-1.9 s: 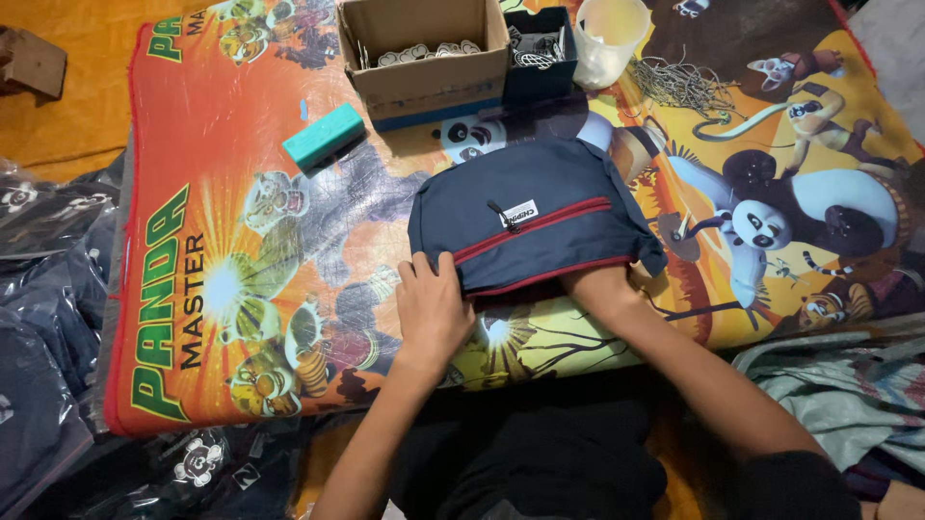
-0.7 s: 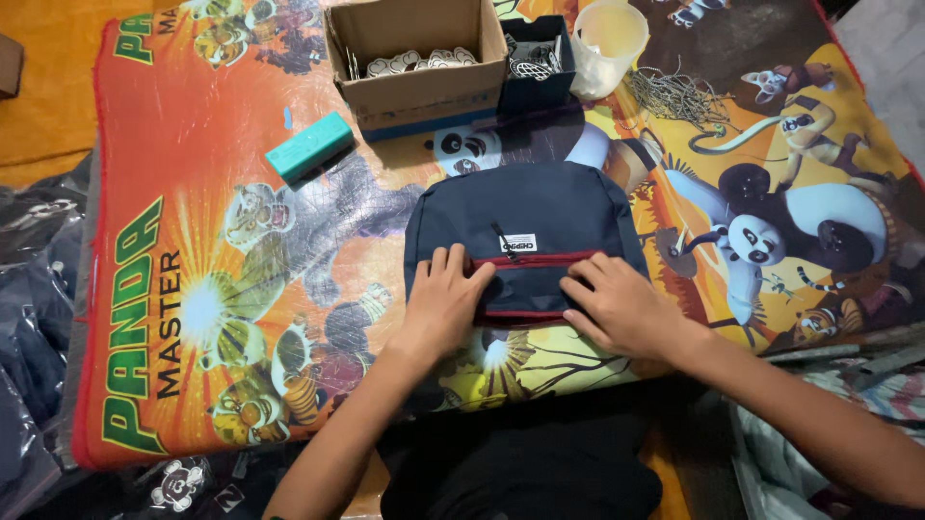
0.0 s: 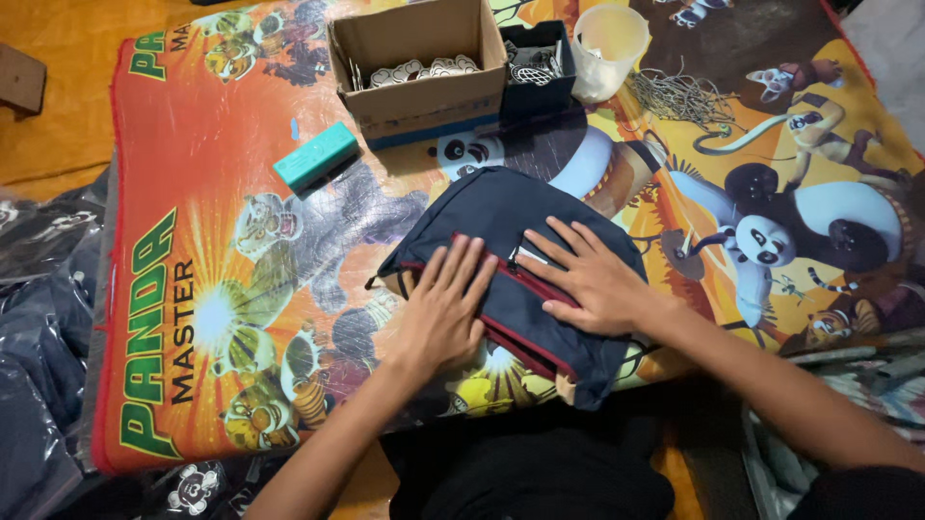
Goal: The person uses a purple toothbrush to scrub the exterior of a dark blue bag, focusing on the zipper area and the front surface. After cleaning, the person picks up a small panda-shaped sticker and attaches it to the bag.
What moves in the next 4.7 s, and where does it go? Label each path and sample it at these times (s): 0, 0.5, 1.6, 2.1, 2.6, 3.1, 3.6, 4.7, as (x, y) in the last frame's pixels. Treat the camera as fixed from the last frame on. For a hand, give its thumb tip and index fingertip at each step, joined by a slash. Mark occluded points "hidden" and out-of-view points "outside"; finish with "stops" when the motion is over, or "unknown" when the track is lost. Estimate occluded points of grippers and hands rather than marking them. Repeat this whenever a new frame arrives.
dark blue bag with red zippers: (517, 274) (525, 285) (530, 315) (531, 311) (530, 312) (531, 311) (524, 309) (518, 303)
purple toothbrush: hidden hidden (512, 220) (487, 244) (487, 219) (493, 218) (496, 277) (502, 312)
left hand: (475, 322)/(495, 256) (482, 298)/(463, 242) (461, 260)/(450, 260) (433, 244)/(429, 244) (431, 244)/(427, 245) (450, 249)/(438, 257) (441, 272)/(442, 274) (441, 288)/(443, 265)
right hand: (541, 306)/(516, 258) (534, 183)/(535, 167) (534, 235)/(522, 218) (511, 238)/(515, 238) (512, 222)/(523, 235) (516, 223)/(523, 228) (518, 266)/(533, 273) (527, 304)/(540, 311)

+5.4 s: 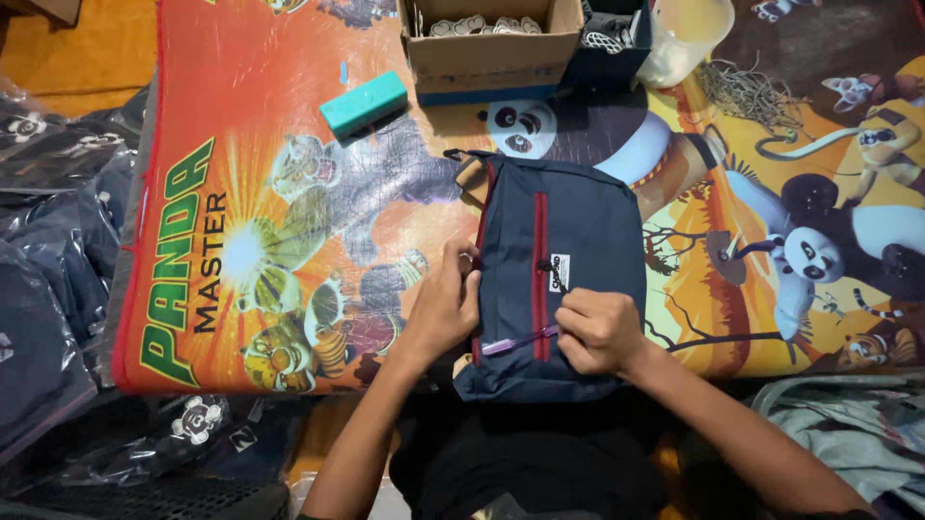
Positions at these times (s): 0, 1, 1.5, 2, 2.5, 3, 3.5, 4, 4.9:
purple toothbrush: (532, 338) (533, 350) (592, 355) (572, 357) (569, 365) (616, 359) (652, 410) (662, 378) (659, 274)
left hand: (475, 276)/(476, 252) (471, 308)/(466, 287) (486, 312)/(509, 276) (545, 314)/(573, 285) (542, 320)/(571, 290) (582, 332)/(571, 294) (584, 331)/(601, 288) stops
right hand: (558, 327)/(573, 337) (560, 336)/(575, 344) (631, 351)/(642, 351) (601, 355)/(606, 349) (608, 371)/(607, 364) (655, 364)/(652, 355) (689, 419)/(685, 421) (695, 395)/(699, 402) (683, 296)/(684, 294)

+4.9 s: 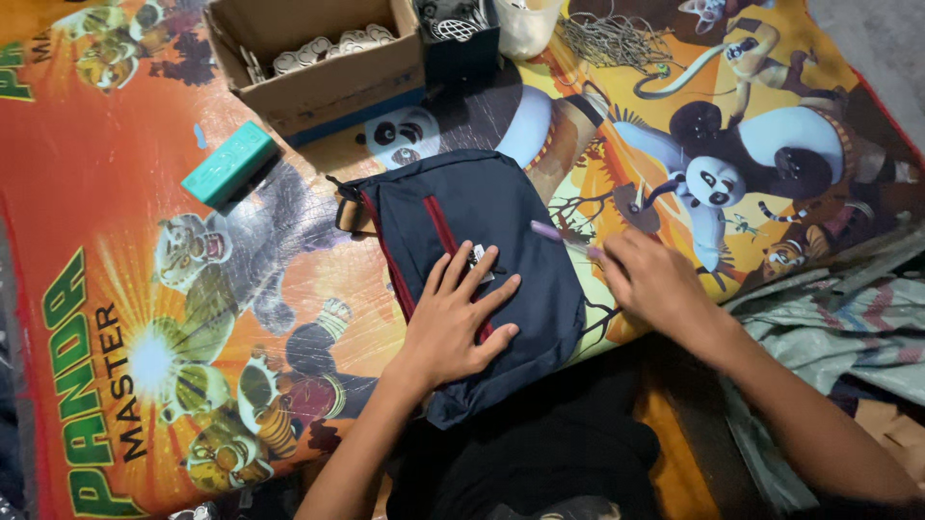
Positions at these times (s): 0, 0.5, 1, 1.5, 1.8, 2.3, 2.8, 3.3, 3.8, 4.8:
purple toothbrush: (575, 244) (544, 172) (435, 172) (581, 255) (581, 257) (546, 261) (491, 176) (425, 213) (501, 355) (556, 355)
left hand: (516, 331)/(520, 282) (513, 333)/(515, 285) (510, 333)/(513, 287) (512, 326)/(510, 264) (513, 332)/(489, 263) (442, 300)/(423, 255) (424, 299)/(403, 251) (399, 294)/(388, 254) (399, 294)/(389, 253) (469, 300)/(395, 248)
right hand: (602, 260)/(604, 256) (574, 182)/(573, 168) (467, 169)/(461, 160) (607, 262)/(635, 269) (598, 263)/(634, 269) (583, 261)/(578, 257) (515, 190)/(517, 179) (454, 219)/(459, 213) (539, 348)/(535, 342) (592, 370)/(589, 366)

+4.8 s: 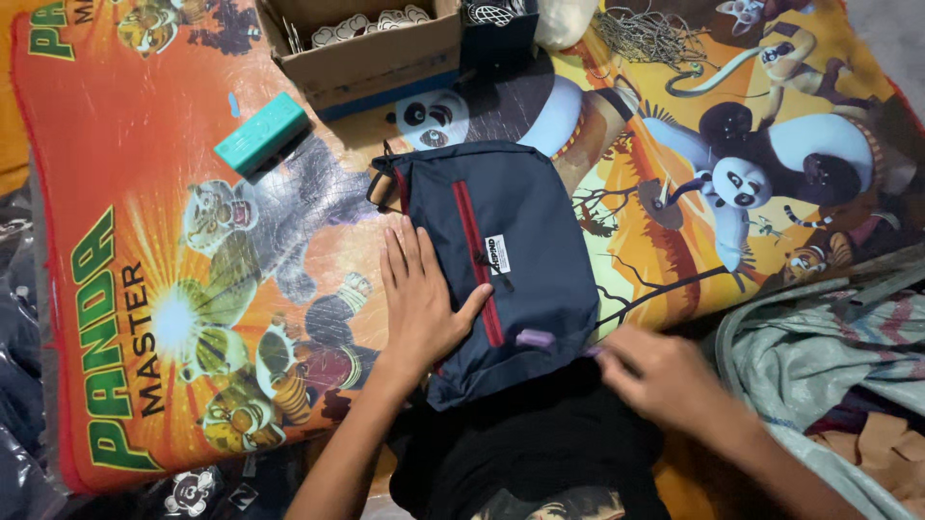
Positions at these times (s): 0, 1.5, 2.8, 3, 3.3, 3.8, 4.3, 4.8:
dark blue bag with red zippers: (494, 272) (498, 271) (498, 278) (499, 278) (513, 275) (476, 243) (499, 260) (490, 256)
purple toothbrush: (571, 345) (516, 229) (561, 334) (564, 342) (637, 229) (564, 123) (551, 195) (451, 205)
left hand: (489, 284)/(420, 227) (453, 279)/(429, 232) (486, 305)/(494, 284) (486, 310)/(493, 276) (407, 331)/(484, 279) (409, 222)/(402, 216) (435, 229)/(404, 241) (417, 234)/(403, 237)
right hand: (606, 362)/(604, 358) (543, 239)/(542, 228) (601, 337)/(572, 299) (603, 322)/(573, 300) (623, 242)/(634, 236) (555, 192)/(566, 166) (558, 214)/(588, 203) (476, 213)/(469, 198)

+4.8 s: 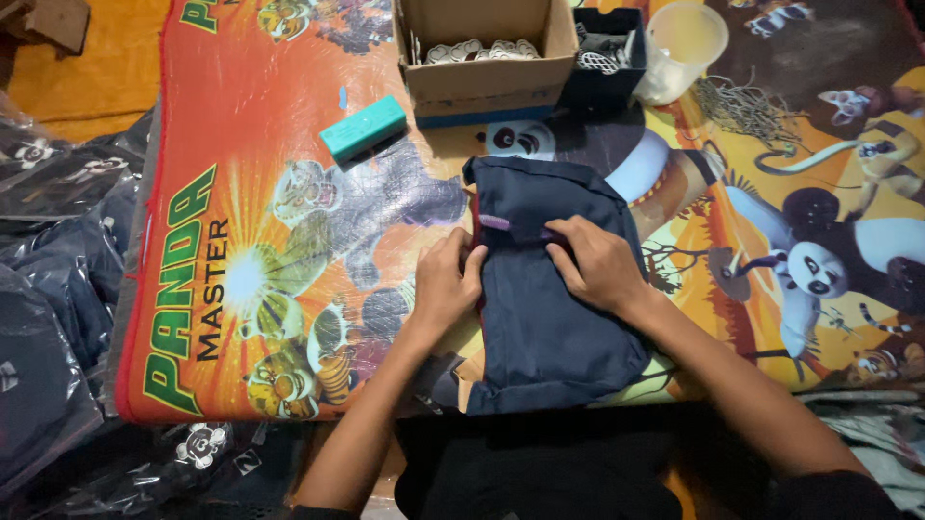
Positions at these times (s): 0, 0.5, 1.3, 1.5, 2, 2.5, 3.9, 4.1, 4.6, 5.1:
dark blue bag with red zippers: (552, 286) (552, 280) (553, 279) (553, 278) (553, 276) (545, 268) (547, 287) (551, 291) stops
purple toothbrush: (528, 230) (531, 256) (529, 276) (526, 311) (531, 362) (519, 296) (521, 191) (529, 205) (619, 219) (547, 188)
left hand: (486, 249)/(473, 250) (471, 245)/(464, 247) (471, 272)/(472, 241) (467, 272)/(469, 243) (467, 272)/(470, 245) (463, 266)/(463, 241) (471, 233)/(464, 231) (472, 233)/(465, 231) (549, 260)/(566, 228) (544, 269)/(564, 230)
right hand: (550, 243)/(547, 226) (555, 255)/(568, 271) (555, 286)/(564, 293) (552, 313)/(564, 318) (556, 353)/(561, 352) (551, 294)/(557, 288) (551, 207)/(547, 194) (557, 219)/(560, 206) (650, 232)/(657, 218) (576, 201)/(575, 189)

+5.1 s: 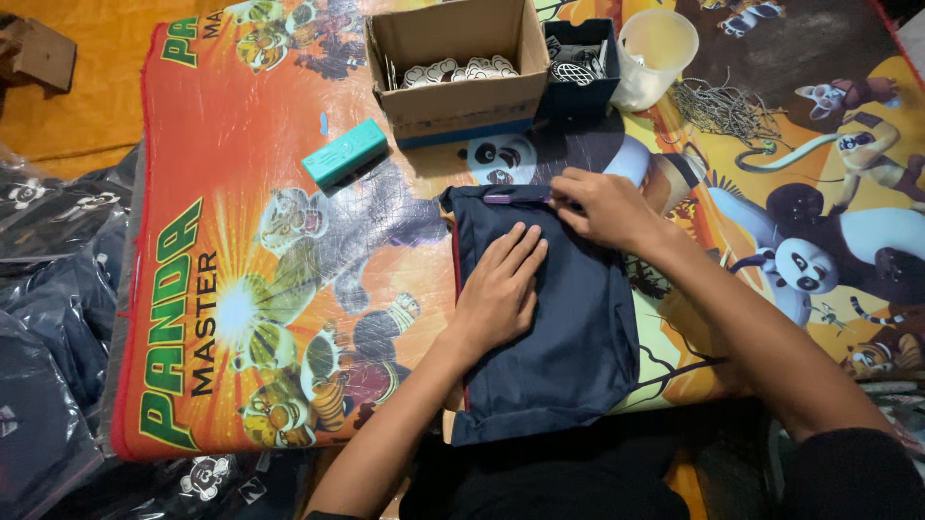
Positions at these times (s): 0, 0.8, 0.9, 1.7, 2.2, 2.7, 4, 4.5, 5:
purple toothbrush: (530, 201) (652, 330) (651, 317) (556, 414) (554, 411) (652, 331) (589, 341) (685, 388) (662, 376)
left hand: (531, 283)/(547, 244) (532, 288)/(553, 241) (534, 288)/(556, 243) (536, 288)/(555, 244) (534, 285)/(554, 243) (536, 290)/(556, 245) (518, 278)/(542, 248) (535, 291)/(557, 263) (625, 299)/(607, 306)
right hand: (560, 212)/(558, 200) (682, 358)/(690, 348) (675, 344)/(685, 338) (590, 424)/(586, 410) (595, 422)/(582, 407) (679, 365)/(678, 358) (616, 363)/(625, 359) (704, 409)/(709, 416) (673, 400)/(671, 394)

